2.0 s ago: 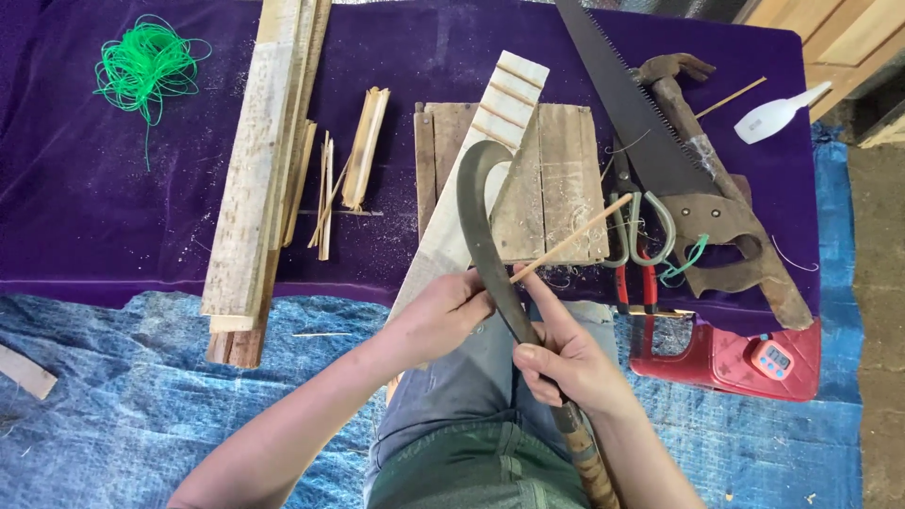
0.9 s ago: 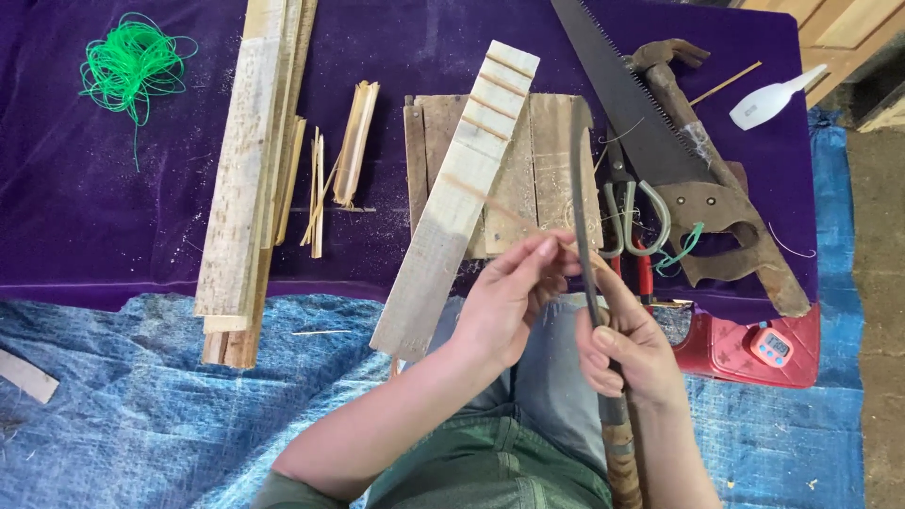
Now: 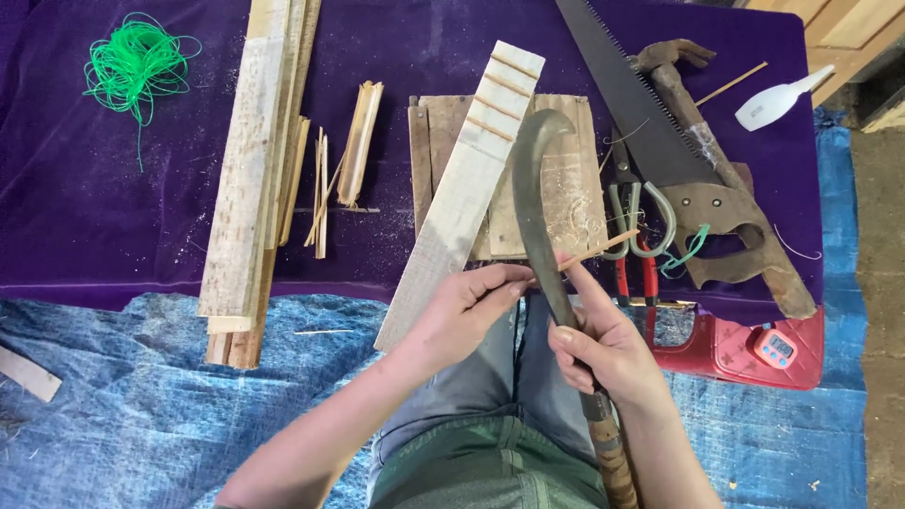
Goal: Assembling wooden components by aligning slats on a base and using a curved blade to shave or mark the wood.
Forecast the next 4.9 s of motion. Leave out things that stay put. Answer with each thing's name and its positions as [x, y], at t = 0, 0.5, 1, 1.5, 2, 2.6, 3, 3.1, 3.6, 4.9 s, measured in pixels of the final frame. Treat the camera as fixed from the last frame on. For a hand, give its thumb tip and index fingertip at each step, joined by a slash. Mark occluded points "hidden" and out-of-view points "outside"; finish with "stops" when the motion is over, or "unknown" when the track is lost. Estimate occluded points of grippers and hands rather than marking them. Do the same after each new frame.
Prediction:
curved billhook with long wrapped handle: [584, 370] [578, 375] [563, 376] [561, 379] [623, 373] [561, 375] [613, 373] [606, 373] [614, 375] [590, 379]
thin bamboo stick: [573, 262] [569, 267] [562, 262] [551, 271] [518, 286] [557, 274] [523, 291] [521, 284] [530, 285] [545, 266]
left hand: [524, 283]/[543, 277] [521, 290]/[540, 291] [516, 283]/[540, 284] [500, 298]/[516, 297] [477, 307]/[496, 305] [486, 307]/[509, 306] [470, 318]/[491, 312] [479, 311]/[501, 307] [488, 308]/[507, 301] [486, 298]/[502, 297]
right hand: [552, 336]/[559, 250] [550, 335]/[561, 247] [534, 345]/[542, 259] [537, 349]/[544, 259] [595, 312]/[600, 236] [533, 352]/[531, 264] [580, 321]/[585, 250] [572, 334]/[579, 260] [583, 328]/[593, 253] [559, 334]/[567, 250]

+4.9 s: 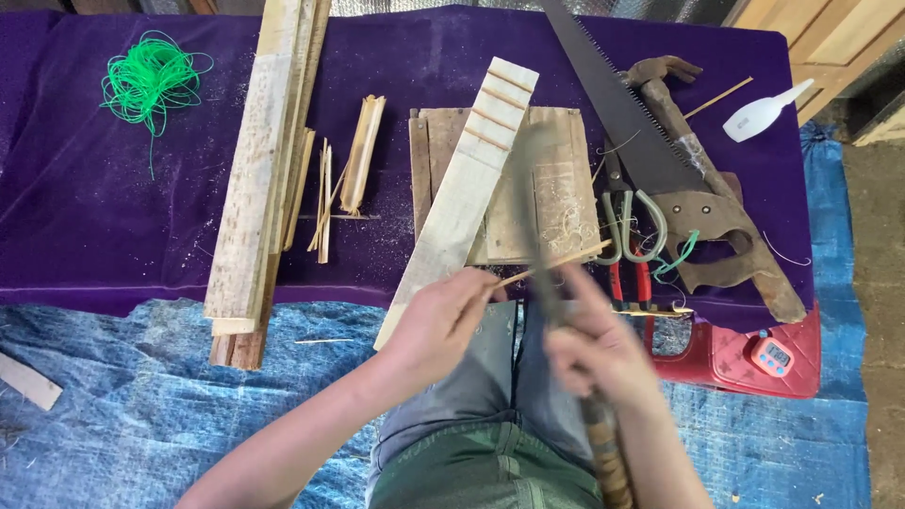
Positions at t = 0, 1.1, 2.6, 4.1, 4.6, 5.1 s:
curved billhook with long wrapped handle: [584, 379] [560, 376] [551, 375] [543, 375] [617, 361] [548, 374]
thin bamboo stick: [540, 269] [541, 244] [521, 252] [531, 248] [480, 260] [519, 263]
left hand: [483, 300]/[499, 299] [485, 285]/[499, 283] [472, 275]/[496, 280] [483, 269]/[491, 286] [444, 281]/[450, 304] [472, 272]/[479, 292]
right hand: [554, 335]/[561, 255] [532, 344]/[539, 257] [518, 338]/[520, 253] [507, 342]/[507, 257] [591, 304]/[591, 240] [515, 341]/[506, 263]

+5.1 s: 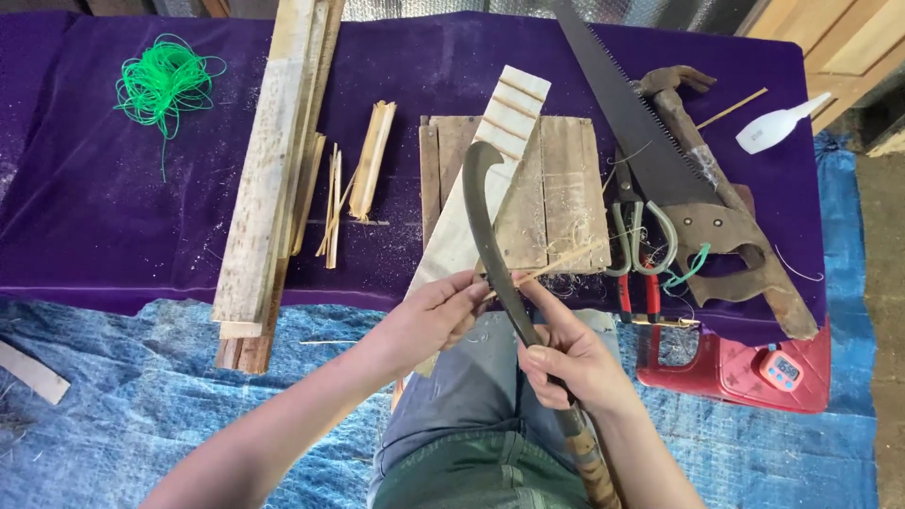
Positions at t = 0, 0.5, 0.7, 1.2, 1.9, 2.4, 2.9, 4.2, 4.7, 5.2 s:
curved billhook with long wrapped handle: [559, 387] [636, 372] [564, 394] [666, 376] [621, 382] [687, 286] [856, 287] [818, 193] stops
thin bamboo stick: [532, 274] [481, 280] [547, 274] [503, 275] [466, 267] [647, 303] [867, 221] [547, 228] [566, 246] [600, 227]
pale plank with cross slats: [467, 218] [467, 218] [467, 218] [467, 218] [467, 218] [467, 218] [467, 218] [467, 218] [467, 218] [501, 230]
left hand: [483, 281]/[490, 302] [444, 295]/[438, 321] [490, 290]/[489, 308] [457, 292]/[466, 315] [441, 306]/[458, 311] [694, 377]/[632, 363] [874, 290]/[798, 289] [523, 253]/[532, 244] [556, 256]/[530, 219] [507, 252]/[502, 200]
right hand: [525, 352]/[517, 272] [614, 313]/[619, 249] [526, 357]/[525, 272] [672, 307]/[691, 239] [596, 322]/[599, 253] [696, 167]/[701, 116] [772, 382]/[797, 346] [810, 223]/[873, 188] [610, 251]/[592, 238] [624, 256]/[614, 243]

